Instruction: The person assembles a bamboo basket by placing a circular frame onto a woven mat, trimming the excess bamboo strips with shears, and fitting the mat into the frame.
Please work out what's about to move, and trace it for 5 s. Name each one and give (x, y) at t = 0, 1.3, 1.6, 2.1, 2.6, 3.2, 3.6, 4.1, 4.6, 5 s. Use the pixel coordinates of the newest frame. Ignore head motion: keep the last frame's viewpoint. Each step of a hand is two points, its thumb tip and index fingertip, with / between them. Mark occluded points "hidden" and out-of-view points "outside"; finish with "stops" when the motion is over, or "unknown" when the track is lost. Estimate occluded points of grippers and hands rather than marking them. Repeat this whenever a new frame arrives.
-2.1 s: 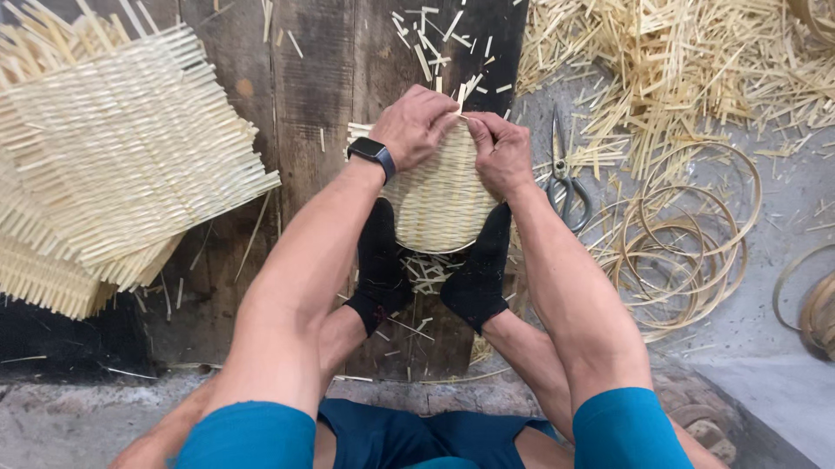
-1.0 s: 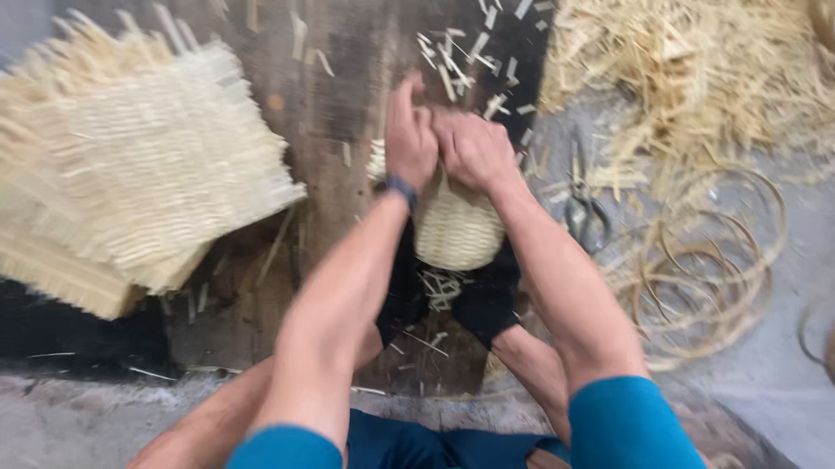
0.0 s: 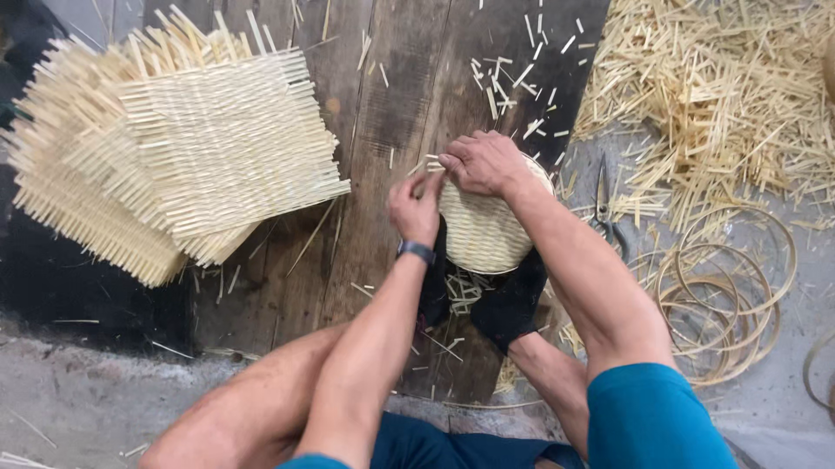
round woven bamboo basket: (489, 218) (477, 216) (467, 210) (488, 212) (471, 219) (477, 226) stops
metal shears: (604, 212) (587, 202) (573, 204) (591, 238) (543, 242) (531, 225) (538, 239) (542, 234) (536, 223) (540, 222)
left hand: (439, 179)/(432, 183) (442, 267)/(454, 257) (514, 219)/(446, 187) (500, 248)/(493, 181) (493, 246)/(486, 184) (491, 254)/(488, 188) (488, 257)/(497, 193) (479, 263)/(508, 205) (488, 256)/(486, 188) (469, 255)/(496, 194)
right hand: (441, 159)/(450, 159) (579, 240)/(592, 227) (569, 241)/(596, 226) (571, 256)/(576, 265) (547, 268)/(577, 259) (564, 243)/(578, 241) (548, 268)/(548, 255) (564, 248)/(578, 241) (544, 244)/(576, 235) (564, 235)/(578, 230)

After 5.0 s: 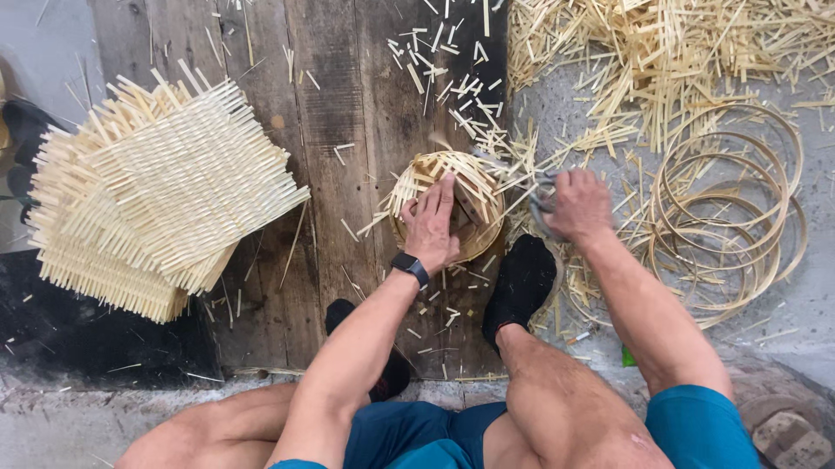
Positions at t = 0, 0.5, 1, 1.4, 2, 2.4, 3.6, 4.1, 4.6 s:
round woven bamboo basket: (447, 208) (449, 212) (441, 215) (445, 213) (431, 211) (437, 214) (431, 218) (424, 200) (427, 200)
round wooden mold with handle: (451, 212) (451, 216) (442, 218) (446, 215) (432, 211) (439, 214) (433, 218) (426, 199) (427, 200)
metal shears: (532, 189) (509, 171) (499, 176) (506, 178) (527, 186) (528, 184) (618, 124) (581, 220) (577, 156)
left hand: (450, 239)/(448, 173) (476, 235)/(467, 186) (454, 253)/(477, 215) (468, 246)/(452, 179) (460, 244)/(443, 178) (452, 237)/(430, 172) (449, 261)/(465, 207) (463, 215)/(415, 163) (430, 149)/(411, 127)
right hand: (547, 194)/(562, 185) (530, 200)/(552, 180) (550, 192)/(549, 182) (527, 197)/(546, 175) (543, 191)/(546, 185) (533, 188)/(549, 188) (602, 116)/(614, 134) (588, 237)/(603, 229) (565, 190)/(586, 179)

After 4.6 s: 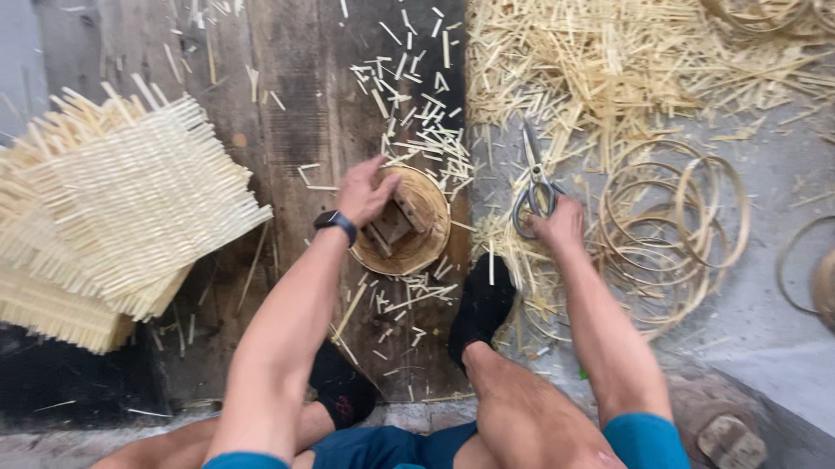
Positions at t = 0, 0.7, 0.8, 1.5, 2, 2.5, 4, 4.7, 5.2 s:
round woven bamboo basket: (397, 221) (407, 233) (408, 233) (406, 246) (411, 219) (412, 221) (399, 192) outside outside
round wooden mold with handle: (397, 221) (410, 238) (410, 238) (411, 243) (410, 212) (424, 211) (469, 256) (443, 276) (379, 215)
metal shears: (536, 182) (541, 163) stops
left hand: (400, 172)/(382, 151) (432, 190)/(423, 184) (429, 187)/(419, 179) (367, 229)/(357, 228) (403, 253)/(406, 242) (382, 239)/(376, 219) (353, 197)/(356, 196) (318, 138)/(319, 116) (333, 204)/(318, 182)
right hand: (527, 213)/(545, 204) (455, 227)/(459, 224) (458, 227)/(463, 225) (456, 244)/(466, 243) (453, 228)/(452, 235) (467, 212)/(481, 198) (519, 235)/(481, 227) (495, 254)/(472, 241) (444, 208)/(441, 205)

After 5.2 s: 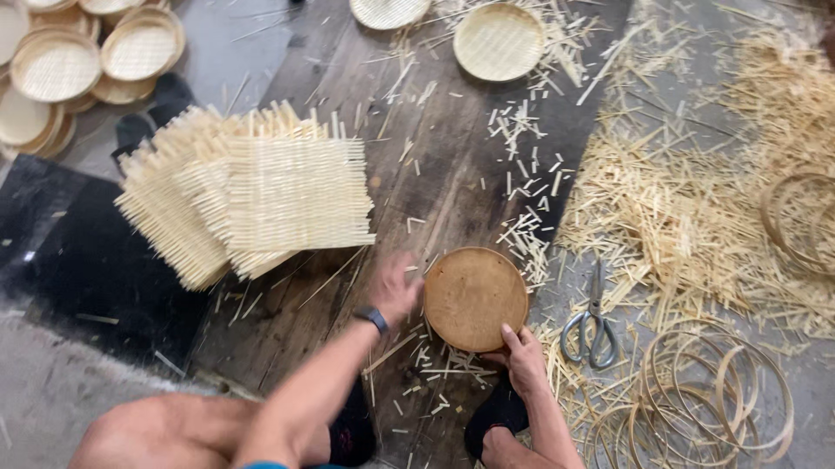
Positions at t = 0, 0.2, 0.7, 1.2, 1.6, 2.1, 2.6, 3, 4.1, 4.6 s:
square woven bamboo mat: (299, 193) (293, 192) (411, 205) (473, 295) (474, 296) (473, 295) (476, 294) (471, 296) (485, 293) (485, 293)
square woven bamboo mat: hidden hidden (294, 170) (503, 156) stops
bamboo hoop frame: hidden hidden hidden hidden hidden hidden hidden (707, 385) (598, 336) (513, 389)
left hand: (417, 282)/(414, 260) (320, 230)/(320, 208) (409, 266)/(414, 262) (433, 303)/(422, 275) (425, 288)/(416, 279) (426, 290)/(408, 270) (454, 348)/(446, 349) (452, 352)/(448, 347) (549, 265)/(563, 273) (509, 254)/(497, 319)
right hand: (505, 323)/(498, 321) (504, 326)/(492, 325) (553, 327)/(532, 320) (513, 324)/(518, 318) (515, 326)/(521, 322) (516, 326)/(521, 321) (517, 328)/(522, 321) (638, 371)/(650, 375) (693, 362)/(686, 344) (502, 316)/(509, 306)

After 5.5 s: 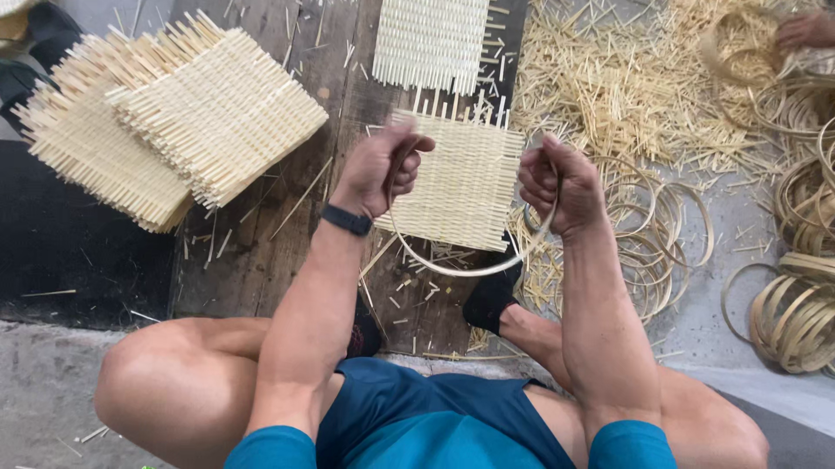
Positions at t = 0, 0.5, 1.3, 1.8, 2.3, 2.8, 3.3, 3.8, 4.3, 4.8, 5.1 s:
square woven bamboo mat: (454, 180) (454, 180) (454, 180) (454, 180) (454, 180) (454, 180) (437, 145) (436, 150) (437, 151) (438, 154) (442, 145)
bamboo hoop frame: (472, 208) (460, 183) (431, 198) (432, 198) (432, 203) (431, 201) (436, 199) stops
left hand: (406, 122)/(423, 149) (388, 132)/(399, 155) (383, 192)/(380, 182) (382, 191)/(376, 186) (383, 194)/(377, 186) (380, 191)/(377, 183) (433, 152)/(432, 148) (435, 161)/(433, 156) (436, 160)/(434, 153) (434, 164)/(433, 160) (437, 158)/(437, 153)
right hand: (553, 136)/(533, 164) (545, 156)/(533, 186) (479, 200)/(485, 195) (482, 198)/(486, 195) (481, 204)/(486, 201) (481, 204)/(488, 199) (394, 245)/(400, 196) (400, 256)/(402, 209) (401, 254)/(402, 211) (401, 256)/(401, 214) (410, 244)/(411, 204)

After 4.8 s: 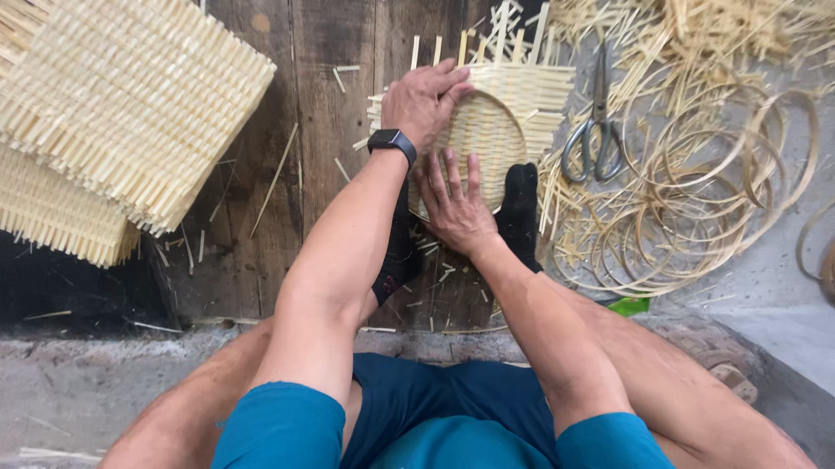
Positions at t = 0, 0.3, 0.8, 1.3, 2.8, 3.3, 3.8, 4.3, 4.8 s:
round wooden mold with handle: hidden hidden hidden hidden (415, 165) (446, 151) (438, 158) (446, 167) (453, 176)
metal shears: (598, 122) (598, 122) (598, 122) (598, 122) (598, 122) (582, 130) (567, 184) (532, 151) (531, 156)
square woven bamboo mat: (478, 137) (478, 132) (460, 166) (460, 166) (413, 171) (448, 153) (437, 164) (445, 172) (443, 180)
left hand: (468, 89)/(465, 75) (472, 80)/(471, 65) (470, 79)/(449, 95) (476, 81)/(454, 97) (418, 188)/(372, 149) (462, 191)/(429, 112) (473, 183)/(428, 117) (480, 199)/(441, 128) (463, 219)/(474, 138)
right hand: (422, 219)/(419, 168) (433, 215)/(433, 160) (495, 89)/(497, 120) (502, 79)/(498, 109) (637, 212)/(645, 213) (564, 170)/(589, 151) (548, 203)/(573, 206) (549, 157)/(563, 157) (538, 166)/(564, 152)

